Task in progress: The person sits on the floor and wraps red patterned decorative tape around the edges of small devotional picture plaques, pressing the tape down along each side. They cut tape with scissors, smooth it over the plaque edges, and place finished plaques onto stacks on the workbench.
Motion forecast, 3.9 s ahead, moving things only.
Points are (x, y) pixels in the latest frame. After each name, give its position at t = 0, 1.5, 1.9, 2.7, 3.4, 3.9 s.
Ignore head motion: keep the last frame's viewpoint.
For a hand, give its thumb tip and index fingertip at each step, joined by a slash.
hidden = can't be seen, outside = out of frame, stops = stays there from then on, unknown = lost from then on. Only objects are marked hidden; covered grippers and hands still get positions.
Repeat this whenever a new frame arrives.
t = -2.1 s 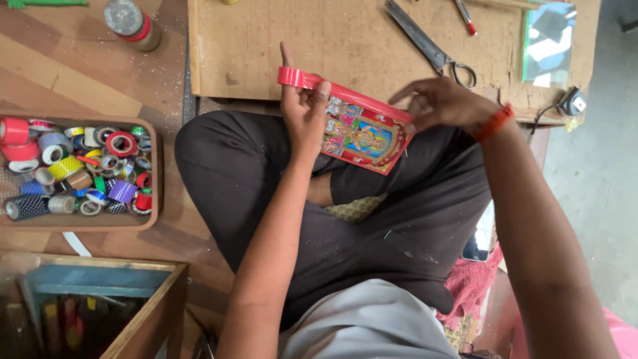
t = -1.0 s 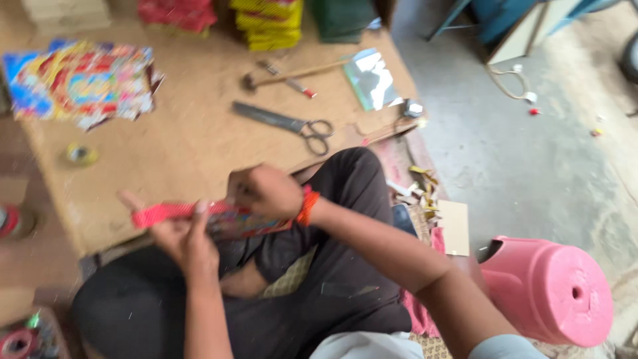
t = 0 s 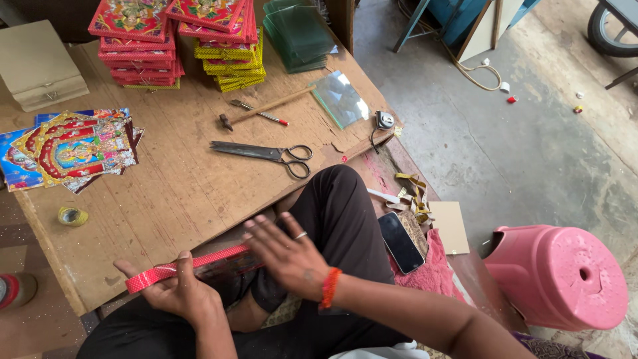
devotional picture plaque: (224, 263) (225, 267) (232, 260) (245, 249) (245, 236) (249, 236)
red patterned tape roll: (142, 281) (167, 280) (162, 278) (203, 239) (161, 222) (165, 231)
left hand: (187, 255)/(119, 259) (198, 269)/(145, 261) (194, 268)/(144, 259) (253, 237)/(195, 211) (204, 215)/(150, 200) (209, 220)/(155, 209)
right hand: (267, 260)/(244, 233) (263, 256)/(252, 243) (274, 250)/(280, 233) (250, 253)/(245, 237) (270, 226)/(272, 219) (273, 226)/(274, 217)

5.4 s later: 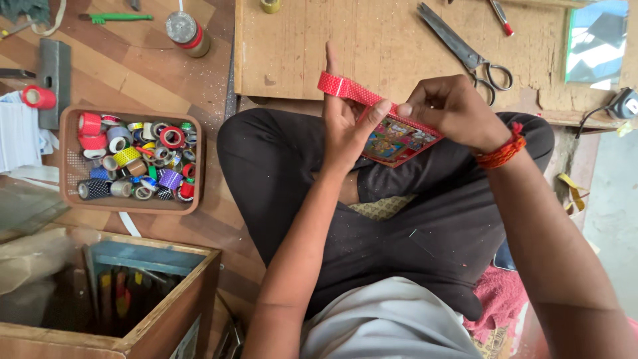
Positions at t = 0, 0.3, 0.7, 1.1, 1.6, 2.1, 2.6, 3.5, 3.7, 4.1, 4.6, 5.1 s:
devotional picture plaque: (397, 135) (386, 140) (384, 139) (393, 140) (389, 146) (382, 144) (394, 143) (388, 156) (379, 148) (372, 146) (381, 155) (387, 156)
red patterned tape roll: (333, 85) (326, 95) (320, 97) (323, 99) (323, 112) (326, 112) (329, 109) (346, 121) (339, 120) (320, 114) (314, 117) (323, 132)
small clear glass strip: (425, 242) (425, 242) (425, 242) (425, 242) (487, 133) (400, 80) (425, 155) (420, 233) (419, 251) stops
left hand: (385, 103)/(328, 51) (370, 98)/(320, 59) (365, 99)/(315, 63) (372, 104)/(323, 66) (380, 137)/(321, 81) (385, 139)/(316, 82) (379, 129)/(335, 84) (381, 148)/(344, 89) (374, 142)/(335, 87) (363, 129)/(316, 85) (352, 131)/(310, 88) (362, 146)/(337, 105)
right hand: (402, 113)/(410, 119) (398, 131)/(396, 106) (415, 156)/(404, 115) (439, 255)/(444, 219) (440, 165)/(453, 162) (371, 108)/(387, 103) (423, 185)/(429, 179) (394, 158)/(389, 138) (384, 153)/(383, 131) (379, 155)/(381, 133) (407, 178)/(423, 165) (418, 168)/(434, 146)

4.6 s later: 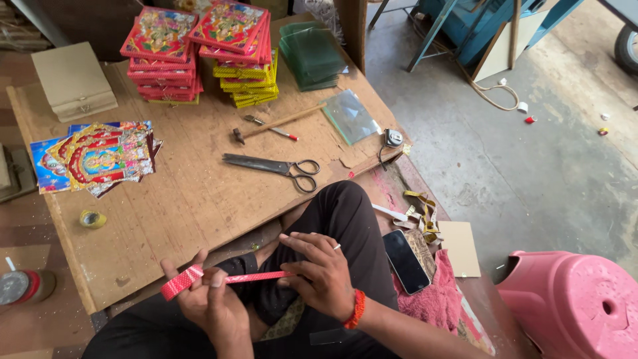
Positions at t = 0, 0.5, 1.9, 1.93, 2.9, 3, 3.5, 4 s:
devotional picture plaque: (254, 278) (260, 275) (246, 276) (245, 276) (221, 281) (215, 281) (190, 280) (188, 288)
red patterned tape roll: (181, 283) (196, 291) (187, 288) (188, 289) (164, 311) (157, 311) (125, 320) (83, 326)
left hand: (220, 275)/(169, 260) (236, 281)/(200, 259) (215, 279)/(190, 259) (217, 281)/(193, 260) (194, 293)/(166, 276) (179, 297)/(157, 277) (131, 306)/(131, 276) (128, 292)/(105, 288)
right hand: (281, 285)/(285, 268) (288, 269)/(286, 247) (275, 265)/(275, 249) (274, 261)/(274, 247) (265, 272)/(269, 263) (263, 267)/(265, 262) (243, 281)/(244, 276) (246, 291)/(247, 280)

